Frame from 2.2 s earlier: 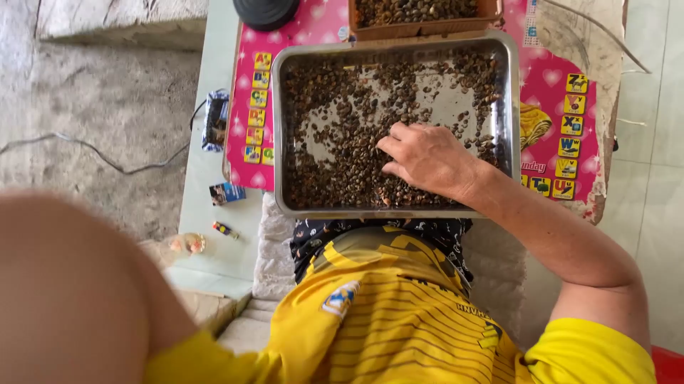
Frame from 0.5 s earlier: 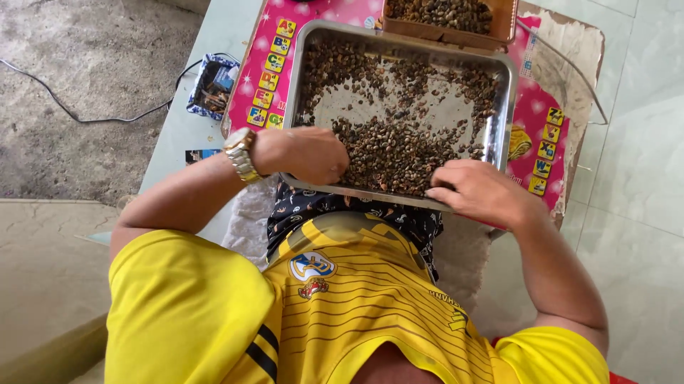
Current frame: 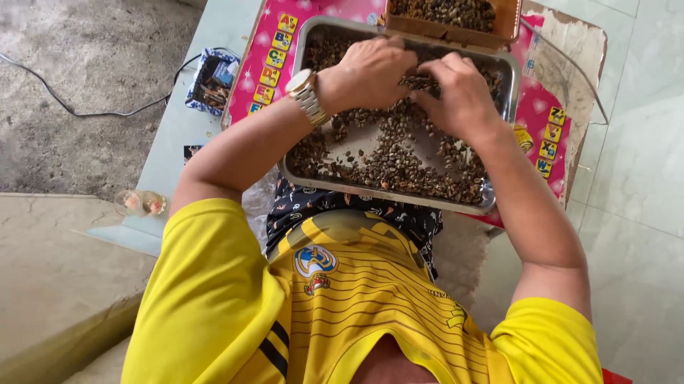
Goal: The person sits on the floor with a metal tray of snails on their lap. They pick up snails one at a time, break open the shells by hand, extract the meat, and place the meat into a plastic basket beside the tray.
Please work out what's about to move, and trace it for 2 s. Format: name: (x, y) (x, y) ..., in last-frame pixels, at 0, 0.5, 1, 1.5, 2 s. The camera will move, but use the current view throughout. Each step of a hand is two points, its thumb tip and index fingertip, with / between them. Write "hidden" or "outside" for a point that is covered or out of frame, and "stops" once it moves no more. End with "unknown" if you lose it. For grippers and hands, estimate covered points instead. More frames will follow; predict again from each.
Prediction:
left hand: (405, 99)/(397, 85) (410, 93)/(401, 90) (406, 92)/(393, 85) (394, 72)/(401, 78) (392, 89)/(390, 92)
right hand: (412, 105)/(420, 72) (423, 91)/(422, 88) (418, 81)/(428, 89) (403, 101)/(414, 99) (415, 85)/(416, 82)

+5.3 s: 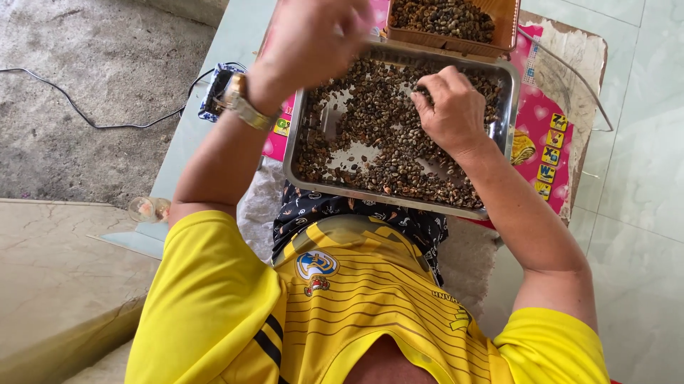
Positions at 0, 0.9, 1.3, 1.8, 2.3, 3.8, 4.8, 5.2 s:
left hand: (375, 47)/(370, 55) (403, 76)/(407, 81) (403, 92)/(400, 84) (417, 72)/(404, 81) (408, 76)/(400, 81) (403, 108)/(404, 106) (399, 127)/(397, 119) (412, 92)/(407, 98)
right hand: (411, 95)/(423, 87) (428, 94)/(424, 92) (413, 108)/(423, 100) (421, 92)/(423, 90) (429, 100)/(422, 97) (435, 97)/(423, 98) (409, 128)/(415, 113) (424, 102)/(423, 99)

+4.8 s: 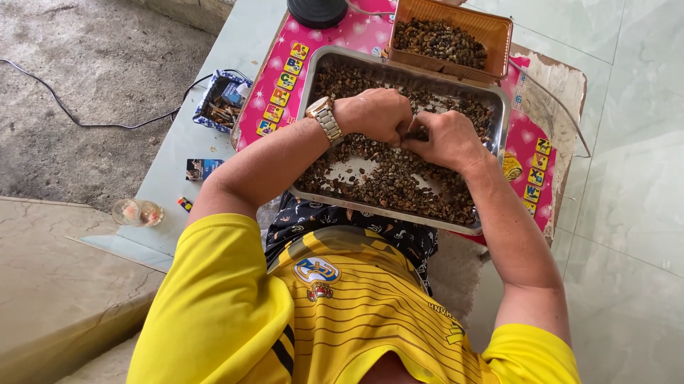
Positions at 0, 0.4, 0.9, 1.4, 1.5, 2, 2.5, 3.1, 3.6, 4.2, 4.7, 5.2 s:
left hand: (398, 143)/(395, 135) (411, 111)/(406, 116) (405, 140)/(403, 126) (411, 108)/(401, 116) (406, 97)/(407, 100) (409, 100)/(417, 104) (401, 114)/(400, 106) (405, 99)/(411, 100) (404, 132)/(403, 120) (406, 95)/(405, 103) (408, 119)/(404, 122) (398, 132)/(395, 129)
right hand: (407, 144)/(413, 131) (422, 120)/(420, 118) (413, 138)/(412, 125) (417, 129)/(416, 130) (430, 120)/(431, 122) (423, 119)/(422, 107) (409, 134)/(419, 115) (430, 104)/(423, 97) (411, 136)/(414, 115) (442, 113)/(439, 114) (406, 142)/(407, 128) (408, 144)/(411, 131)

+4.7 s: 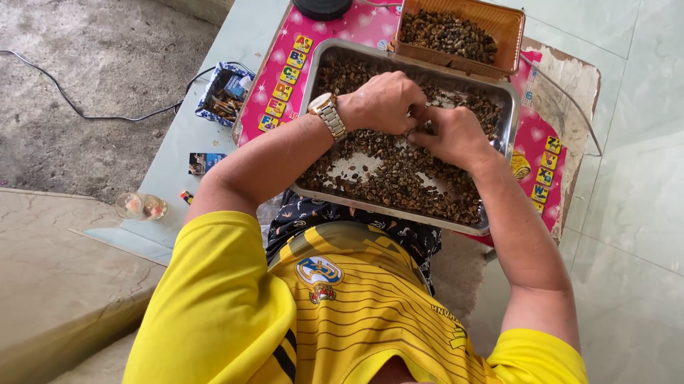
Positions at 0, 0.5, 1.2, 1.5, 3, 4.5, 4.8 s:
left hand: (413, 116)/(408, 119) (402, 129)/(400, 126) (407, 93)/(424, 98) (411, 140)/(411, 130) (412, 124)/(406, 114) (417, 142)/(418, 137) (415, 140)/(412, 140)
right hand: (410, 139)/(412, 125) (412, 141)/(416, 129) (459, 104)/(458, 104) (418, 126)/(423, 119) (427, 113)/(427, 118) (431, 120)/(433, 112) (428, 129)/(428, 127)

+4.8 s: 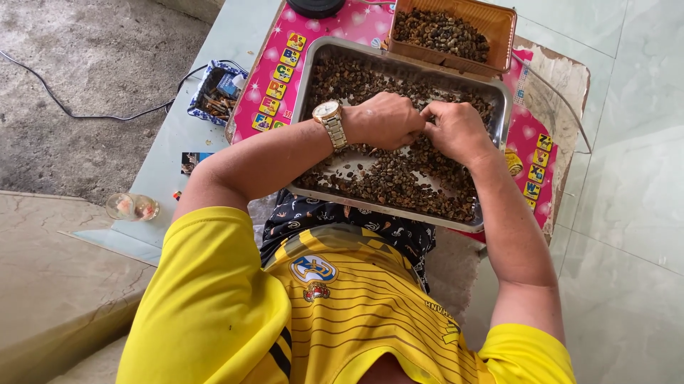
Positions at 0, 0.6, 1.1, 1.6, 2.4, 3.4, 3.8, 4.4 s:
left hand: (410, 137)/(407, 137) (412, 113)/(418, 115) (410, 153)/(411, 150) (422, 101)/(420, 109) (414, 139)/(411, 133) (422, 122)/(420, 126) (419, 95)/(406, 100) (407, 126)/(403, 119)
right hand: (422, 126)/(423, 125) (446, 101)/(442, 98) (420, 130)/(421, 123) (421, 118)/(424, 119) (428, 122)/(427, 114) (427, 114)/(432, 115) (414, 133)/(418, 132) (419, 119)/(428, 123)

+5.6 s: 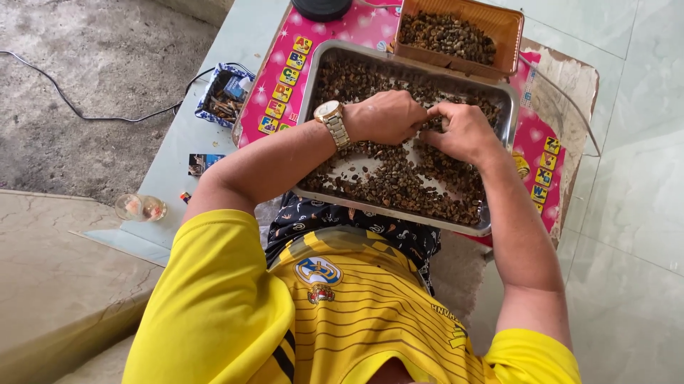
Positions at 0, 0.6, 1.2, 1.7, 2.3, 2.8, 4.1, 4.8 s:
left hand: (414, 133)/(408, 134) (409, 104)/(422, 106) (410, 120)/(405, 124) (417, 106)/(416, 112) (408, 136)/(406, 130) (415, 127)/(410, 128) (413, 97)/(414, 106) (412, 124)/(406, 125)
right hand: (423, 139)/(425, 127) (424, 123)/(427, 125) (422, 134)/(425, 124) (422, 131)/(426, 129) (464, 111)/(459, 111) (421, 138)/(426, 128) (426, 123)/(433, 121) (426, 132)/(434, 122)

